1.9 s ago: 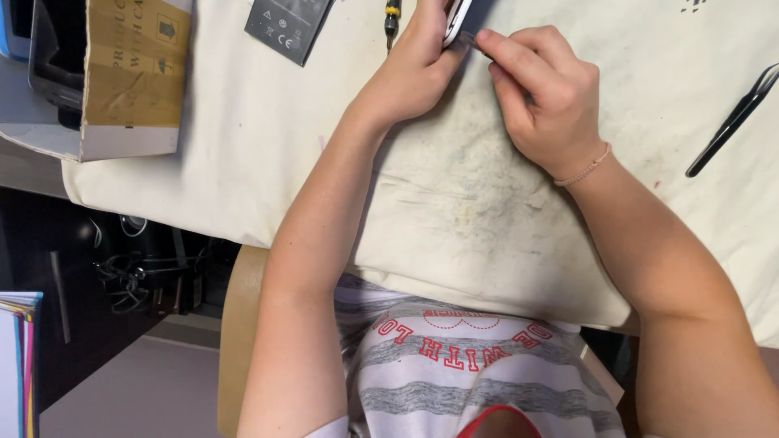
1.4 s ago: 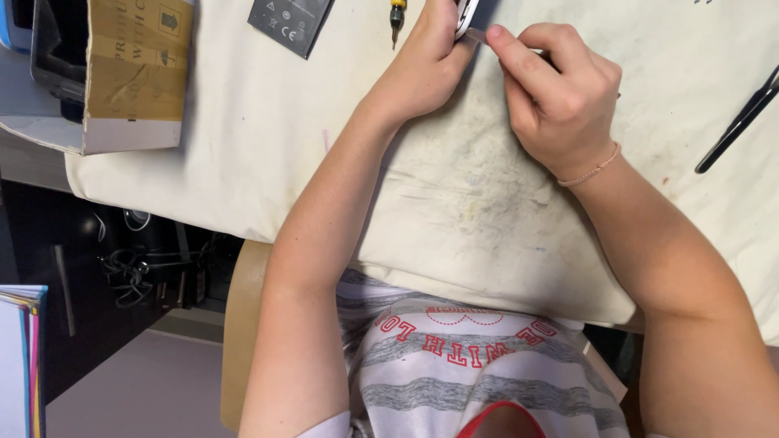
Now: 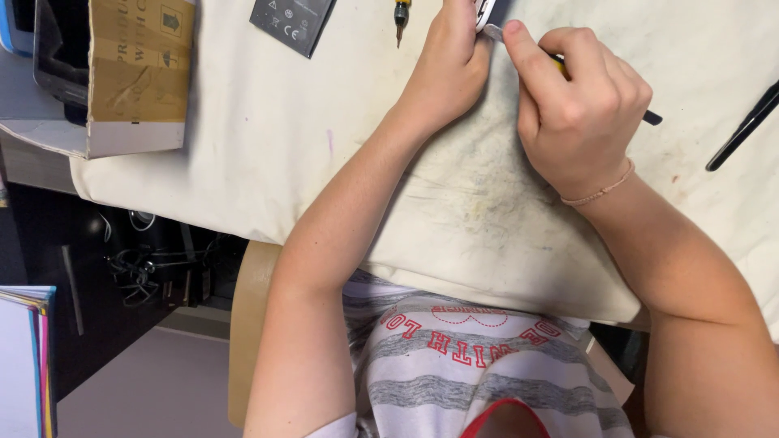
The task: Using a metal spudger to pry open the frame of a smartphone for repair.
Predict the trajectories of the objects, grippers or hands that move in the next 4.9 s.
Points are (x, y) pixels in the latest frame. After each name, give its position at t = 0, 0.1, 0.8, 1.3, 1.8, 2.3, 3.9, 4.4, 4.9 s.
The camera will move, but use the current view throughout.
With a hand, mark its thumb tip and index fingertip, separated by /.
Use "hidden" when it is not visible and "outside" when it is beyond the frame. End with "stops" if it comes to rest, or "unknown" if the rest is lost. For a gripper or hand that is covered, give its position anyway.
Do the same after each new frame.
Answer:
white smartphone with cracked black screen: (486, 11) (483, 8) (487, 7) (488, 9) (493, 10) (500, 14) (514, 54) (492, 39) (465, 20)
metal spudger with yellow and black grip: (566, 69) (568, 66) (571, 66) (568, 68) (577, 73) (581, 81) (627, 74) (656, 81) hidden
left hand: (477, 36)/(485, 16) (481, 30)/(492, 9) (476, 31)/(489, 21) (478, 32)/(487, 23) (482, 34)/(497, 17) (481, 40)/(503, 12) (477, 101)/(538, 1) unknown
right hand: (555, 57)/(512, 24) (555, 53)/(513, 21) (549, 45)/(514, 20) (538, 38)/(513, 22) (548, 50)/(515, 27) (538, 43)/(521, 38) (609, 68)/(622, 32) (605, 71)/(580, 68) (689, 41)/(689, 32)

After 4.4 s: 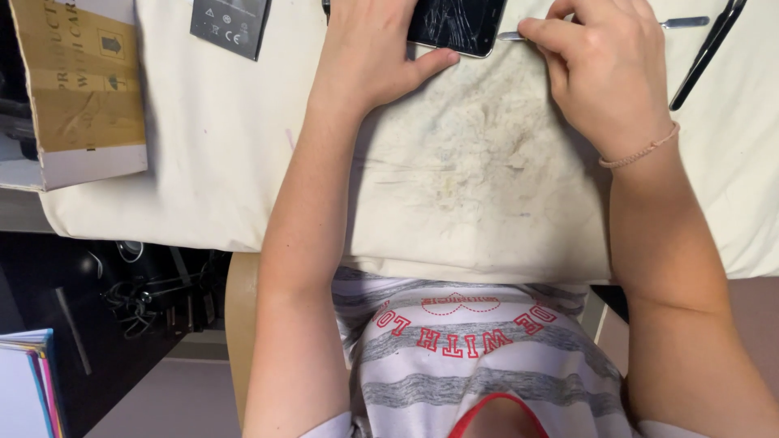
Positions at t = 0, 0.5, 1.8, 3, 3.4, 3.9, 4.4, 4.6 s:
white smartphone with cracked black screen: (422, 11) outside (391, 23) (424, 34) (435, 60) (421, 43) (420, 36) (420, 60)
metal spudger with yellow and black grip: (596, 28) hidden (510, 25) (558, 39) (602, 50) (553, 54) (547, 52) (559, 44)
right hand: (546, 28)/(520, 28) outside (471, 10)/outside (504, 9)/outside (507, 36)/(493, 24) (494, 21)/(508, 28) (492, 18)/(503, 28) (498, 13)/(512, 23)

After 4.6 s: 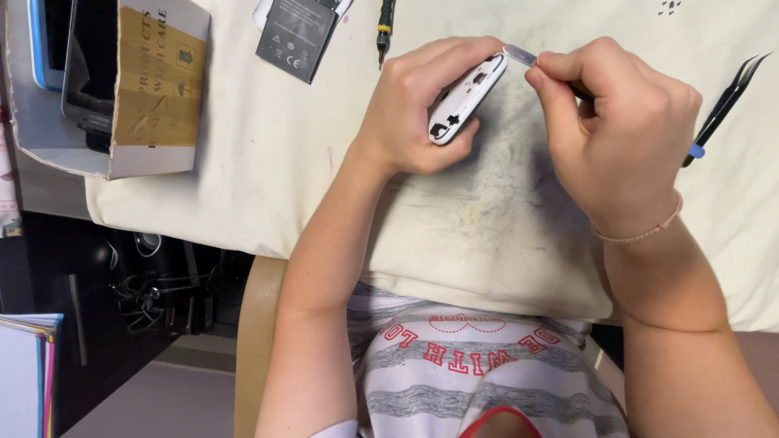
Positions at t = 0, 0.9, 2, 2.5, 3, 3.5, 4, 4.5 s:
white smartphone with cracked black screen: (467, 97) (457, 79) (450, 89) (429, 47) (451, 58) (447, 52) (446, 62) (444, 59)
metal spudger with yellow and black grip: (590, 96) (551, 92) hidden hidden (602, 26) (559, 39) (524, 68) (527, 92)
left hand: (471, 128)/(500, 56) (462, 116)/(487, 28) (449, 125)/(492, 47) (408, 91)/(459, 16) (457, 96)/(467, 9) (472, 72)/(473, 24) (449, 91)/(457, 54) (456, 92)/(449, 43)
right hand: (538, 65)/(550, 75) (519, 62)/(527, 70) unknown

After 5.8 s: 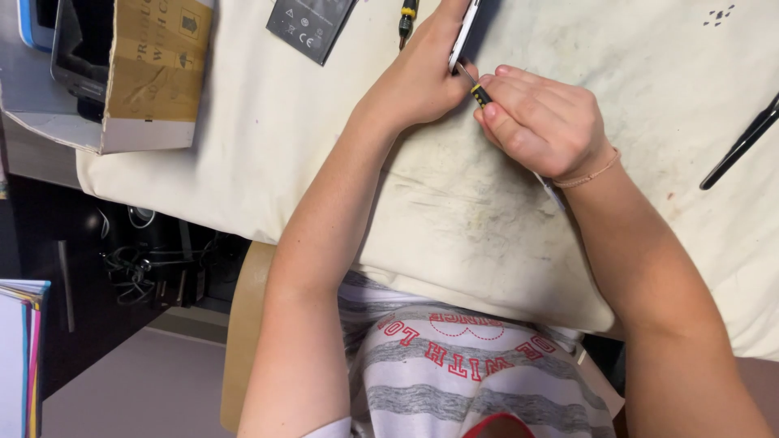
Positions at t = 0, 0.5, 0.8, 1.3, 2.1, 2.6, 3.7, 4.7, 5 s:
white smartphone with cracked black screen: (466, 29) (473, 36) (473, 38) (473, 41) (469, 39) (465, 39) (471, 46) (468, 43) (465, 43)
metal spudger with yellow and black grip: (502, 122) (533, 116) (537, 117) (536, 118) (502, 133) (502, 127) (545, 105) (545, 98) (538, 100)
left hand: (465, 68)/outside (470, 60)/(496, 25) (461, 69)/(482, 48) (463, 74)/(482, 49) (466, 56)/(481, 42) (472, 52)/(490, 30) (470, 68)/(473, 58) (472, 61)/(474, 53) (475, 59)/(475, 52)
right hand: (483, 113)/(492, 110) (492, 93)/(517, 105) (499, 90)/(526, 100) (498, 90)/(528, 102) (474, 105)/(497, 117) (471, 104)/(495, 114) (497, 75)/(530, 86) (512, 75)/(538, 79) (502, 77)/(531, 82)

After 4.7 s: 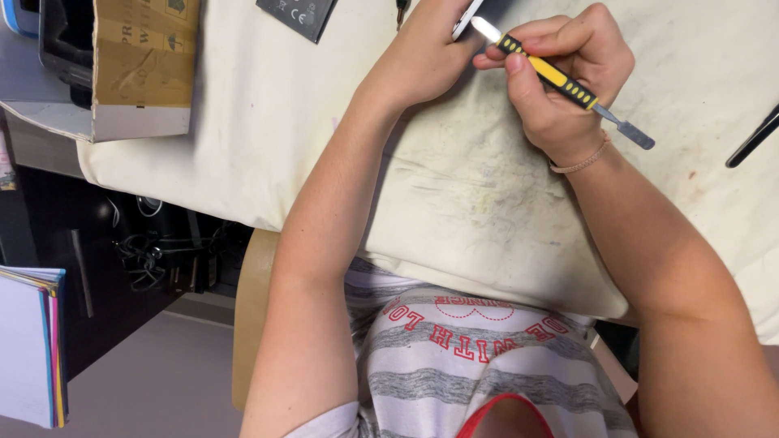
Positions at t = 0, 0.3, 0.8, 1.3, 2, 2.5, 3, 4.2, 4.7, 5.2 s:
white smartphone with cracked black screen: (469, 15) (465, 15) (466, 15) (467, 18) (468, 19) (477, 12) hidden hidden outside outside
metal spudger with yellow and black grip: (549, 72) (542, 75) (534, 87) (532, 88) (529, 92) (564, 75) (622, 2) (552, 55) (538, 62) outside
left hand: (473, 35)/(475, 26) (476, 33)/(476, 25) (466, 48)/(470, 26) (468, 47)/(473, 31) (474, 49)/(477, 25) (483, 22)/(488, 10) unknown
right hand: (514, 48)/(541, 52) (503, 50)/(534, 55) (497, 63)/(524, 69) (496, 64)/(525, 68) (491, 63)/(516, 73) (539, 42)/(559, 38) (589, 8)/outside (538, 50)/(517, 42) (511, 55)/(501, 44) outside

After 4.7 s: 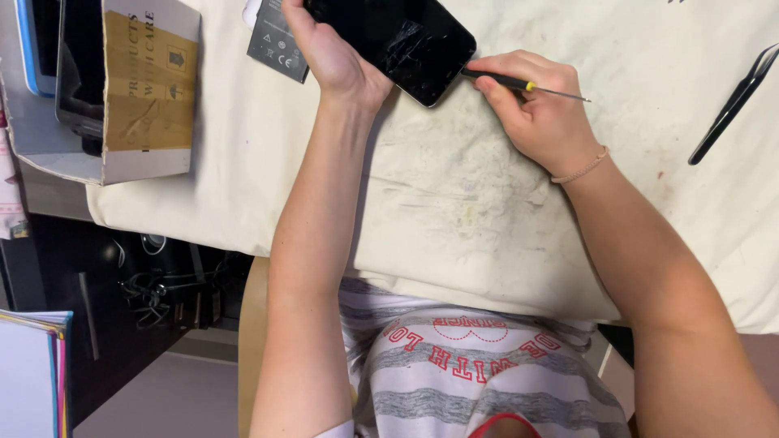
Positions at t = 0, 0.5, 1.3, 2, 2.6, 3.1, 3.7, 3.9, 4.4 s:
white smartphone with cracked black screen: (396, 34) outside (256, 138) (398, 61) (411, 62) (436, 65) (406, 42) (451, 30) (444, 37)
metal spudger with yellow and black grip: (504, 80) outside (312, 78) (497, 82) (512, 92) (541, 101) (531, 46) (528, 44) (522, 39)
left hand: outside (429, 57)/outside (237, 187)/(228, 73) (336, 97)/outside (364, 102)/outside (434, 112)/outside (334, 16)/outside (474, 65)/outside (493, 73)/outside
right hand: (479, 76)/(469, 67) outside (350, 144)/(267, 32) (490, 83)/(439, 69) (503, 85)/(452, 62) (500, 75)/(483, 82) (559, 7)/outside outside (488, 18)/(503, 15)

